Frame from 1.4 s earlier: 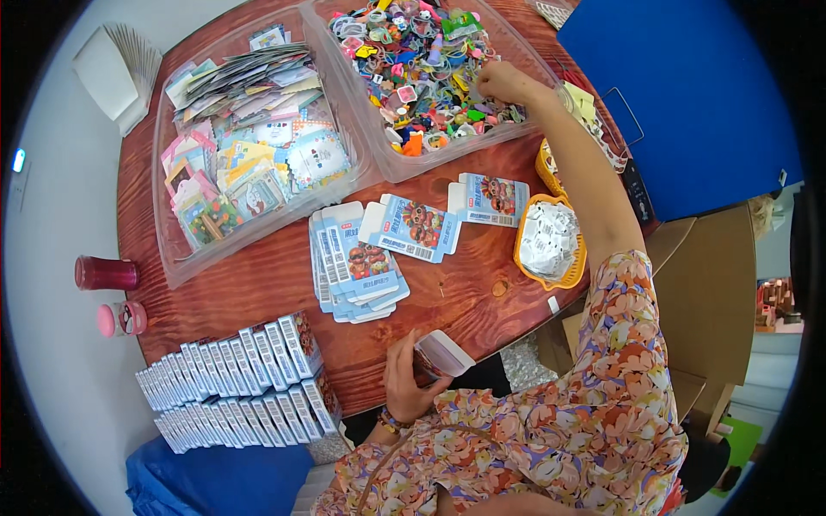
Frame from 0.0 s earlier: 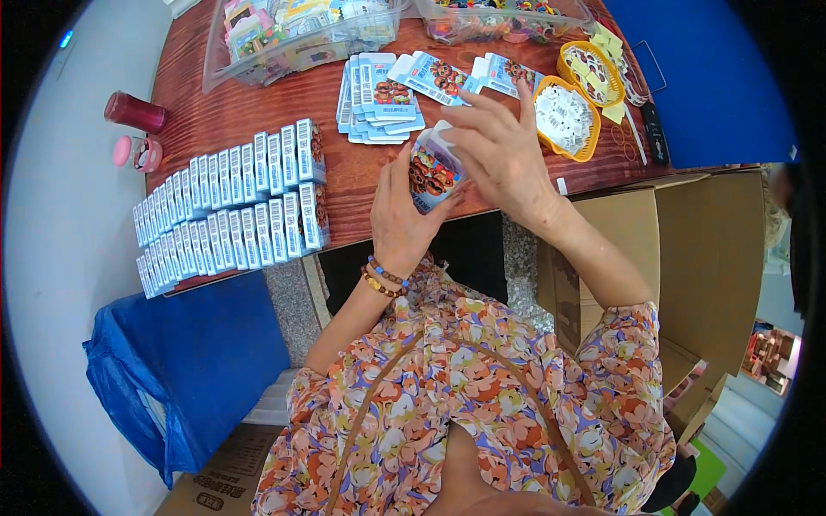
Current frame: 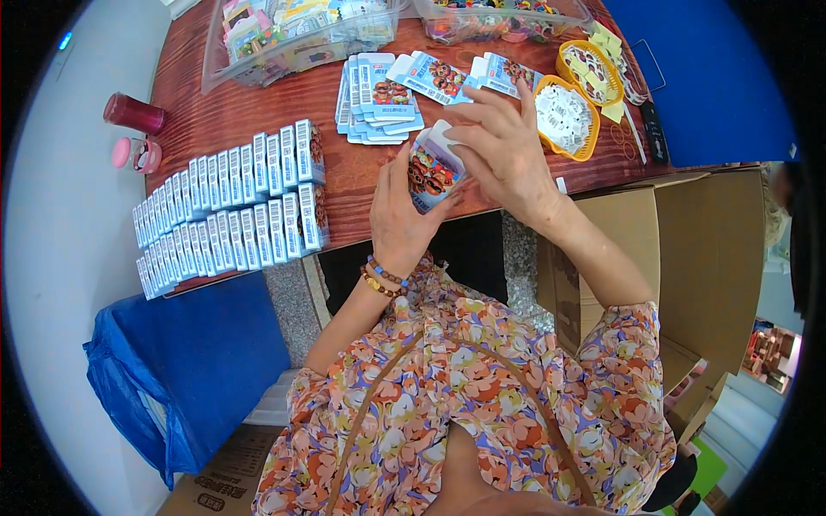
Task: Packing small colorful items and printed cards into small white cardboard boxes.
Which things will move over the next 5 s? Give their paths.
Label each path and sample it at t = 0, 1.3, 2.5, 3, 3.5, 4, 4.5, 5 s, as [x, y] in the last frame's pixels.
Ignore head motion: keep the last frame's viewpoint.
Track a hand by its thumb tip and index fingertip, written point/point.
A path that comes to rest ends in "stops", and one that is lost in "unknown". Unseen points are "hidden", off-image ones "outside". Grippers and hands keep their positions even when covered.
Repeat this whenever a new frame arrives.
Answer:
light blue printed carton: [435, 168] [483, 178] [501, 147] [487, 144] [463, 141] [448, 150] [437, 152] [424, 144]
small white sachet: hidden [544, 131] [515, 128] [487, 132] [463, 127] hidden hidden hidden
small yellow-backed sticker: hidden hidden hidden hidden [585, 67] [462, 145] hidden hidden
left hand: [457, 196]/[412, 144] [481, 210]/[458, 149] [495, 175]/[482, 119] [489, 175]/[465, 120] [469, 172]/[439, 115] [457, 179]/[422, 122] [452, 178]/[408, 126] [448, 171]/[397, 129]
right hand: [461, 150]/[444, 132] [552, 134]/[555, 130] [530, 134]/[517, 125] [591, 85]/[595, 77] [593, 71]/[590, 69] [470, 139]/[470, 131] [463, 142]/[440, 116] [456, 157]/[461, 131]

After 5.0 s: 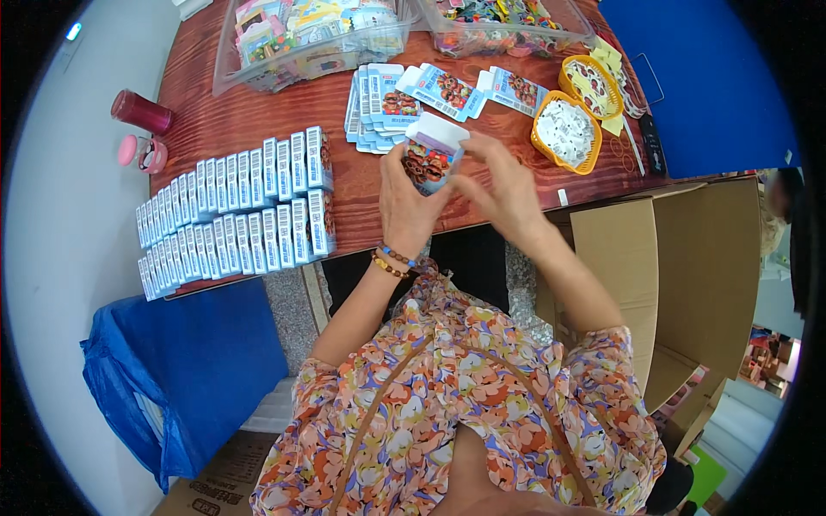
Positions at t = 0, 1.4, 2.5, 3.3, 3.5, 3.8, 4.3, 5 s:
light blue printed carton: [431, 155] [453, 221] [449, 218] [325, 220] [332, 201] [339, 216] stops
light blue printed carton: [444, 92] [444, 92] [444, 92] [444, 92] [429, 87] [432, 88] [428, 177] [438, 175]
flat light blue printed carton: [514, 92] [514, 92] [514, 92] [514, 92] [514, 92] [514, 92] [482, 135] [476, 144]
left hand: [453, 182]/[405, 139] [436, 225]/[428, 187] [437, 223]/[430, 180] [347, 209]/[351, 180] [341, 213]/[345, 186] [357, 210]/[355, 178] [414, 173]/[413, 152] [449, 208]/[417, 159]
right hand: [462, 167]/[467, 143] [470, 188]/[455, 177] [469, 205]/[455, 176] [435, 146]/[430, 125] [432, 109]/[435, 77] [454, 109]/[454, 89] [465, 171]/[464, 150] [466, 157]/[462, 152]

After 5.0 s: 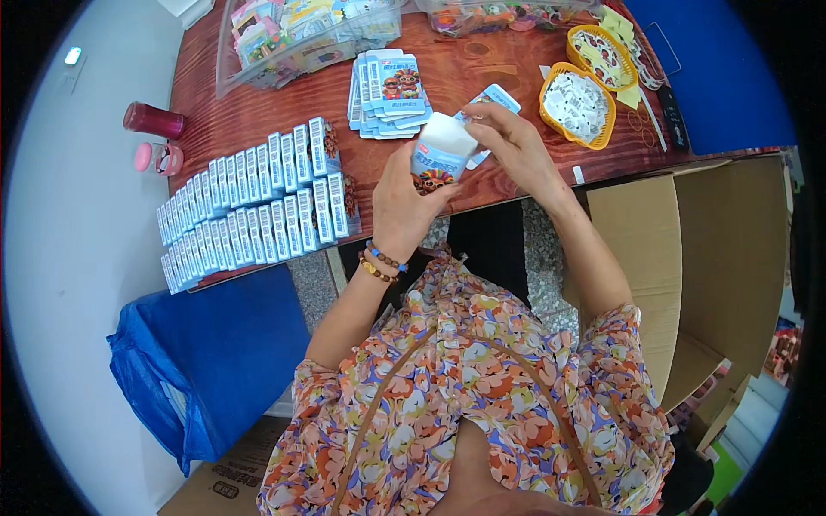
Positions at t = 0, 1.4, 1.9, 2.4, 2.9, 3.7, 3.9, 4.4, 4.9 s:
light blue printed carton: [440, 156] [459, 214] [460, 220] [463, 205] [467, 217] [421, 168] [402, 169] [325, 155] [339, 132]
white and blue card packet: hidden hidden hidden hidden hidden [360, 10] [360, 10] [365, 17] outside
left hand: [456, 189]/[418, 141] [457, 215]/[440, 172] [457, 221]/[428, 170] [462, 210]/[447, 161] [464, 216]/[456, 178] [460, 201]/[411, 146] [449, 207]/[395, 147] [394, 192]/[331, 138] [396, 157]/[337, 119]
right hand: [468, 136]/[466, 130] [477, 156]/[468, 161] [476, 179]/[463, 174] [488, 184]/[473, 157] [488, 193]/[475, 178] [445, 152]/[438, 158] [392, 27]/[396, 21] [377, 27]/[372, 11] outside

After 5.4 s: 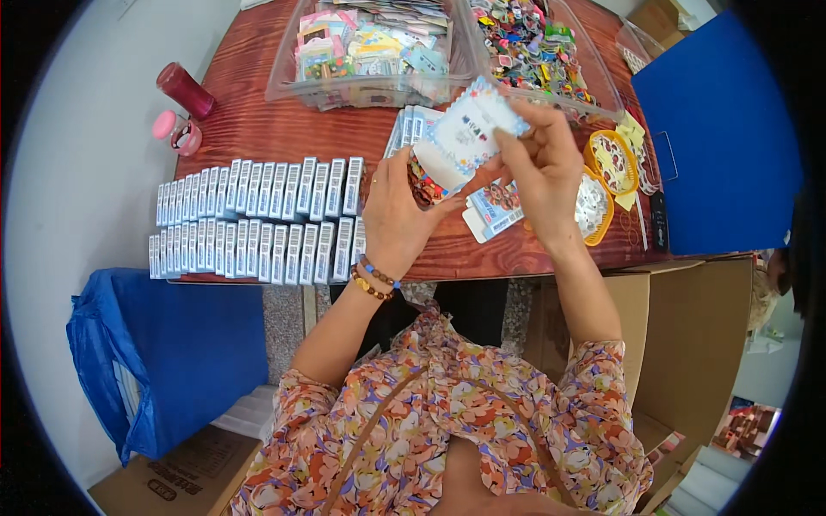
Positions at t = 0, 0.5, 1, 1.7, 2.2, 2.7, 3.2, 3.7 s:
light blue printed carton: [436, 174] [459, 177] [457, 251] [454, 278] [453, 278] [453, 277] [452, 275] [445, 246]
left hand: [455, 202]/[409, 149] [467, 209]/[433, 145] [456, 273]/[439, 219] [449, 290]/[443, 240] [452, 293]/[442, 240] [449, 293]/[442, 239] [449, 291]/[440, 237] [456, 267]/[431, 221]
right hand: [497, 135]/[507, 104] [497, 198]/[490, 178] [543, 82]/[540, 81] [504, 66]/[508, 62] [524, 75]/[520, 73] [546, 87]/[539, 79] [532, 92]/[534, 87] [534, 81]/[539, 88]

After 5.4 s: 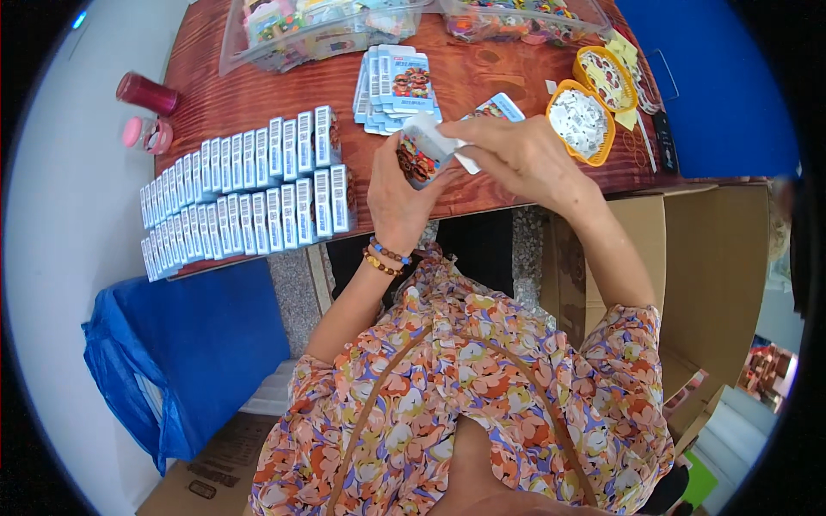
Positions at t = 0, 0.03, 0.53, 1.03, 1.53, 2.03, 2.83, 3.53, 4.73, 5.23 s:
light blue printed carton: [423, 152] [424, 152] [437, 169] [417, 176] [456, 180] [476, 176] [503, 148] [477, 159] [457, 155] [466, 143]
small white sachet: hidden hidden hidden hidden hidden [586, 122] [531, 133] hidden hidden hidden
left hand: [454, 172]/[401, 132] [455, 173]/[404, 133] [459, 191]/[414, 146] [443, 196]/[397, 155] [471, 208]/[442, 153] [486, 204]/[459, 146] [510, 179]/[486, 122] [492, 189]/[460, 135] [477, 178]/[442, 127] [468, 173]/[436, 128]
right hand: [468, 151]/[447, 130] [472, 155]/[451, 135] [546, 122]/[548, 123] [493, 130]/[509, 111] [561, 116]/[571, 118] [584, 108]/[584, 115] [549, 137]/[540, 136] [598, 88]/[604, 91] [483, 143]/[489, 125] [487, 156]/[493, 125]

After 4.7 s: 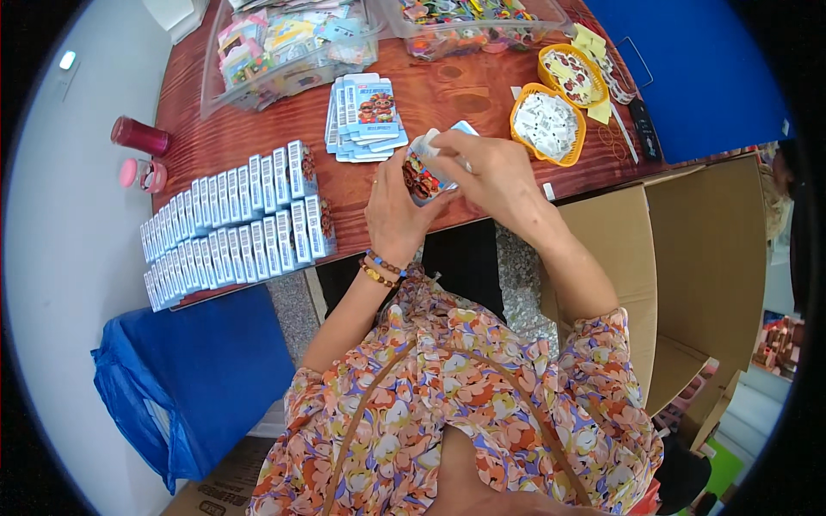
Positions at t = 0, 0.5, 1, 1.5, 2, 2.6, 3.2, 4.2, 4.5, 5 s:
light blue printed carton: [425, 173] [430, 160] [432, 190] [439, 213] [440, 219] [443, 226] [443, 227] stops
left hand: [448, 192]/[407, 147] [436, 189]/[401, 149] [425, 200]/[402, 161] [433, 225]/[423, 189] [434, 227]/[422, 194] [437, 230]/[414, 187] [439, 231]/[432, 191] [436, 224]/[429, 193] [438, 229]/[433, 194] [443, 235]/[434, 198]
right hand: [445, 158]/[449, 140] [452, 171]/[454, 139] [459, 181]/[452, 161] [462, 200]/[455, 186] [459, 190]/[450, 180] [456, 198]/[442, 188] [457, 212]/[442, 189] [465, 212]/[450, 187] [474, 205]/[457, 189] [474, 213]/[459, 196]

